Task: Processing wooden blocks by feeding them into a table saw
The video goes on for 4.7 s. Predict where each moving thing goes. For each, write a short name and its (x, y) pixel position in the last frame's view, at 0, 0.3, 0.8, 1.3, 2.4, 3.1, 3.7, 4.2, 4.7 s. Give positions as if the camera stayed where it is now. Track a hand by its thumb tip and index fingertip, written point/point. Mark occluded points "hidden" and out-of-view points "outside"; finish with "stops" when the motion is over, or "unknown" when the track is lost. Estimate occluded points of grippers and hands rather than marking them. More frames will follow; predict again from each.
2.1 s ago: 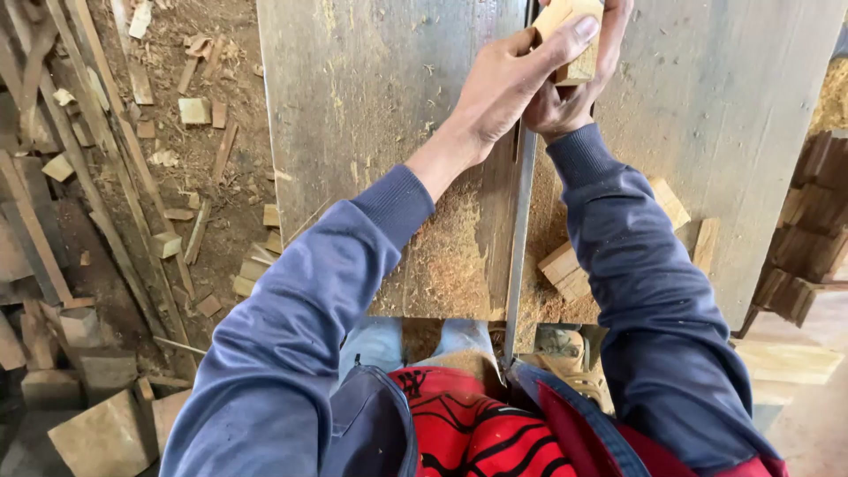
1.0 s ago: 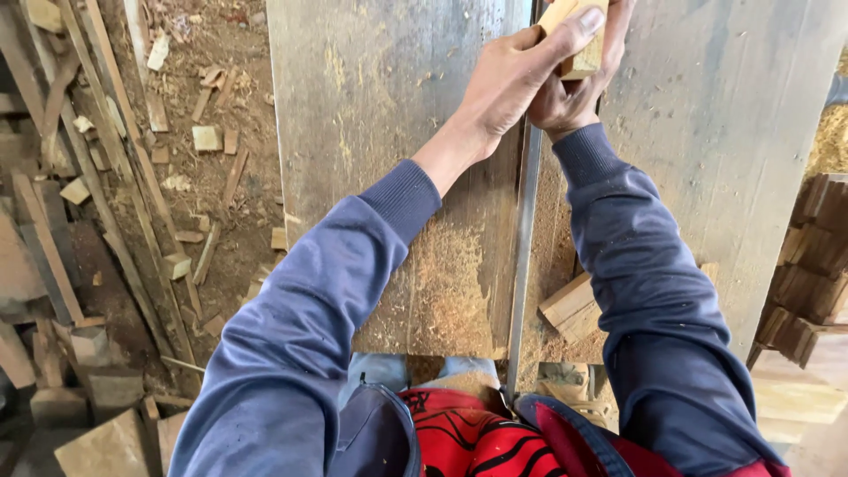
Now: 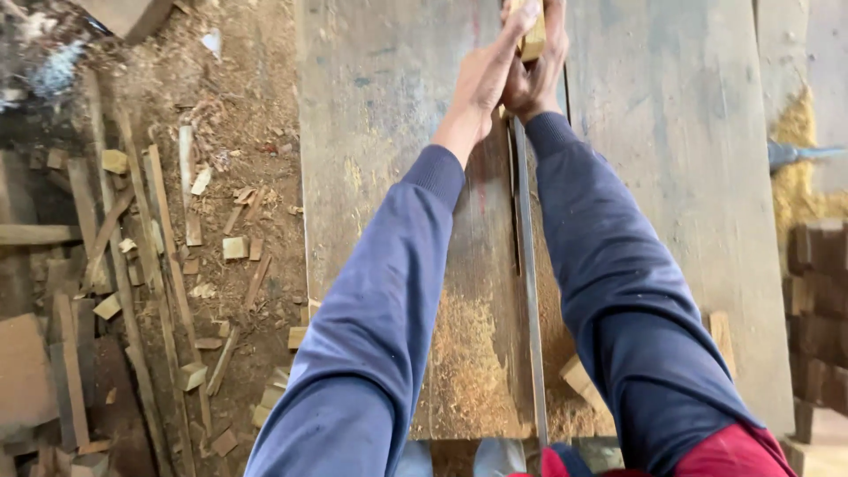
pale slotted wooden block: (529, 27) (535, 197) (546, 357) (544, 240) (543, 140) (541, 107) (536, 69) (533, 30) (692, 329)
left hand: (530, 19)/(540, 52) (484, 193)/(531, 207) (523, 365)/(527, 327) (536, 250)/(556, 244) (533, 141)/(555, 164) (529, 108)/(542, 151) (528, 58)/(546, 97) (518, 21)/(530, 47) (549, 190)/(515, 147)
right hand: (516, 22)/outside (522, 268)/(599, 219) (527, 381)/(535, 297) (536, 242)/(557, 191) (533, 148)/(535, 109) (528, 119)/(529, 75) (526, 65)/(515, 55) (520, 28)/(514, 23) unknown

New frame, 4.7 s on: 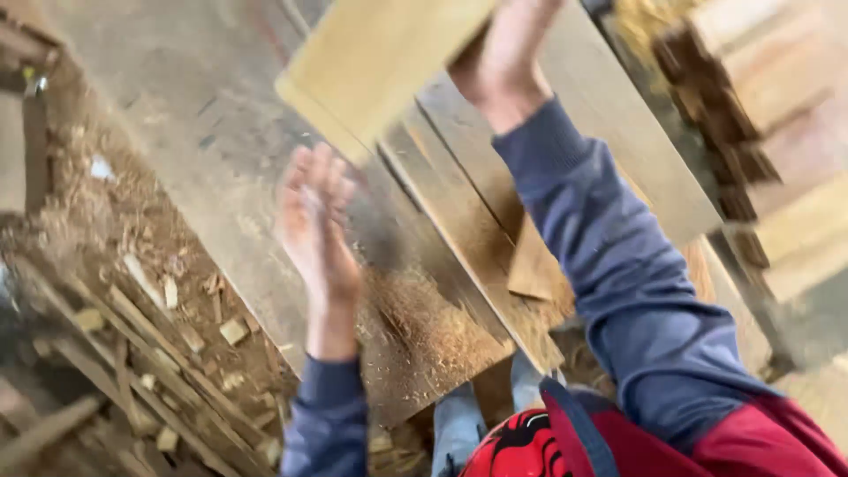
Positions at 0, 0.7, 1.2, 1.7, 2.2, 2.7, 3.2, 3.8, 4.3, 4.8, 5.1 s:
pale slotted wooden block: (566, 205) outside (820, 263) (838, 260) stops
tan slotted wooden block: (541, 258) (541, 258) (541, 258) (541, 258) (554, 236) (600, 410) (431, 372) (388, 212) (359, 166) (365, 141) (388, 126)
left hand: (331, 186)/(308, 157) (769, 465)/(789, 416) (680, 432)/(668, 377) (640, 422)/(627, 388) (577, 444)/(547, 402) outside/(523, 456) (409, 416)/(396, 372) (377, 246)/(400, 210) (334, 202)/(369, 171) (303, 189)/(352, 155) (320, 171)/(355, 155)

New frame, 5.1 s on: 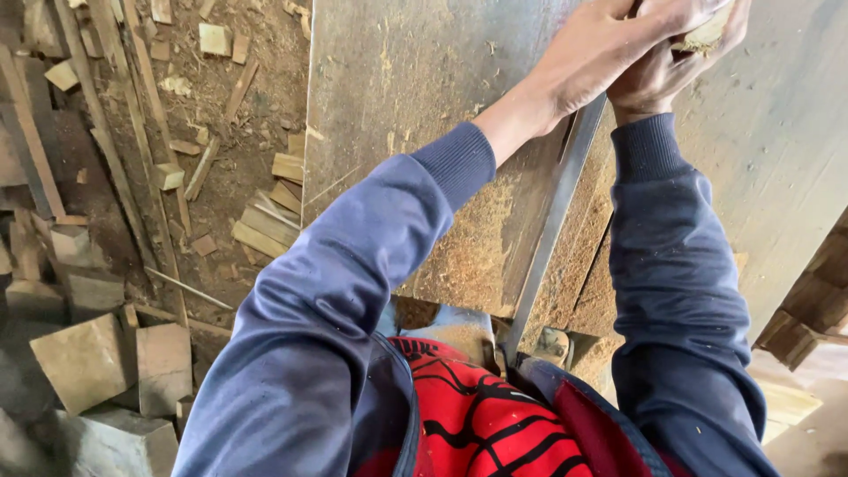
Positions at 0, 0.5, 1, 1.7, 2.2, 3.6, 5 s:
tan slotted wooden block: (696, 21) (702, 19) outside outside outside (631, 210) (744, 1)
left hand: (690, 17)/(691, 30) (711, 2)/(707, 3) outside outside outside (672, 282)/(635, 190) (770, 43)/outside
right hand: (646, 17)/(653, 11) (682, 4)/outside outside outside outside (621, 244)/(690, 199) (761, 18)/outside

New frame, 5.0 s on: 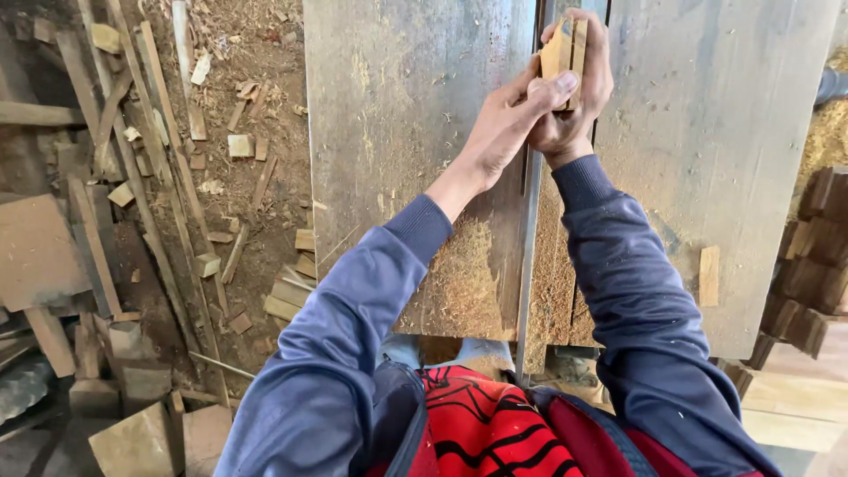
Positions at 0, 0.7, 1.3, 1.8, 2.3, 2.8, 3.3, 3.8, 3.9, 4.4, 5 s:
tan slotted wooden block: (563, 60) (563, 41) (564, 20) outside outside outside (745, 476) (639, 463) (675, 471) (762, 392) (755, 363)
left hand: (564, 86)/(564, 54) (565, 54)/(569, 28) (567, 28)/(568, 5) outside outside (361, 366)/(344, 314) (425, 458)/(419, 400) (448, 461)/(434, 423) (433, 450)/(418, 414) (364, 416)/(341, 391) (340, 411)/(333, 380)
right hand: (549, 74)/(564, 23) (547, 46)/outside (549, 24)/outside outside outside outside outside outside outside (788, 463)/(776, 465) (760, 410)/(763, 422)

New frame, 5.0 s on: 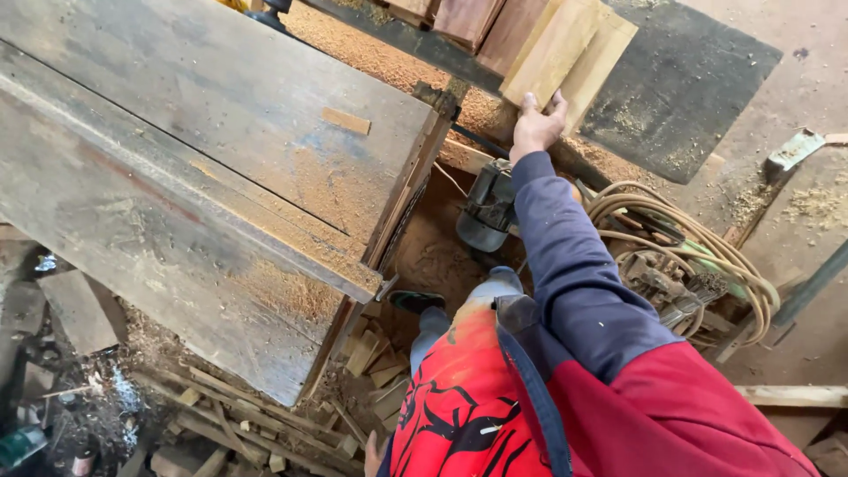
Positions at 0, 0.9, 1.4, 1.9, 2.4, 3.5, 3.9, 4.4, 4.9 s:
pale yellow wooden block: hidden hidden (364, 354) (364, 354) (362, 355) (324, 442) (349, 230) (315, 167) (233, 328)
orange-tan wooden block: hidden hidden hidden (322, 440) (346, 399) (328, 344) (311, 292) (295, 211) (303, 199)
stacked pair of pale wooden blocks: hidden hidden (389, 407) (389, 407) (384, 410) (322, 389) (264, 369) (256, 222) (224, 237)
left hand: (391, 436)/(371, 422) (425, 430)/(413, 432) outside (365, 475)/outside (378, 396)/(398, 415) unknown
right hand: (528, 91)/(556, 86) (409, 224)/(412, 204) (338, 463)/(328, 451) (374, 409)/(364, 381) (373, 372)/(350, 355) outside/(320, 457) (342, 304)/(371, 270) (313, 223)/(340, 182) (283, 314)/(280, 266)

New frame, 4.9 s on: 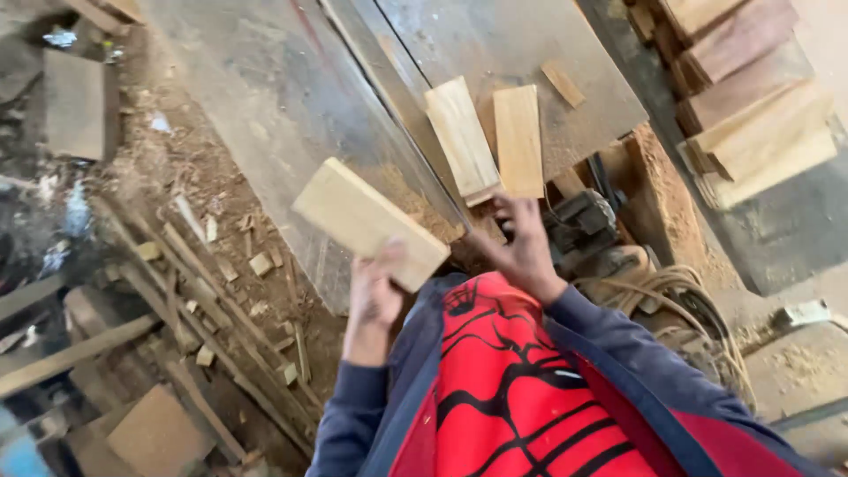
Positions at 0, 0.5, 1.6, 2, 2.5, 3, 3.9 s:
pale yellow wooden block: (371, 224) (333, 283) (355, 284) (394, 232) (429, 204) (418, 216) (423, 211)
orange-tan wooden block: (518, 140) (518, 140) (521, 118) (523, 131) stops
stacked pair of pale wooden blocks: (462, 138) (452, 131) (468, 118) stops
left hand: (406, 240)/(395, 225) (349, 288)/(345, 279) (369, 287)/(355, 281) (400, 279)/(387, 250) (391, 263)/(397, 263) (357, 250)/(398, 257) (348, 242)/(382, 258)
right hand: (469, 241)/(496, 196) (454, 191)/(479, 140) (511, 143)/(548, 114) (431, 170)/(404, 170) (399, 185)/(385, 157) (373, 213)/(363, 171) (397, 172)/(382, 147)

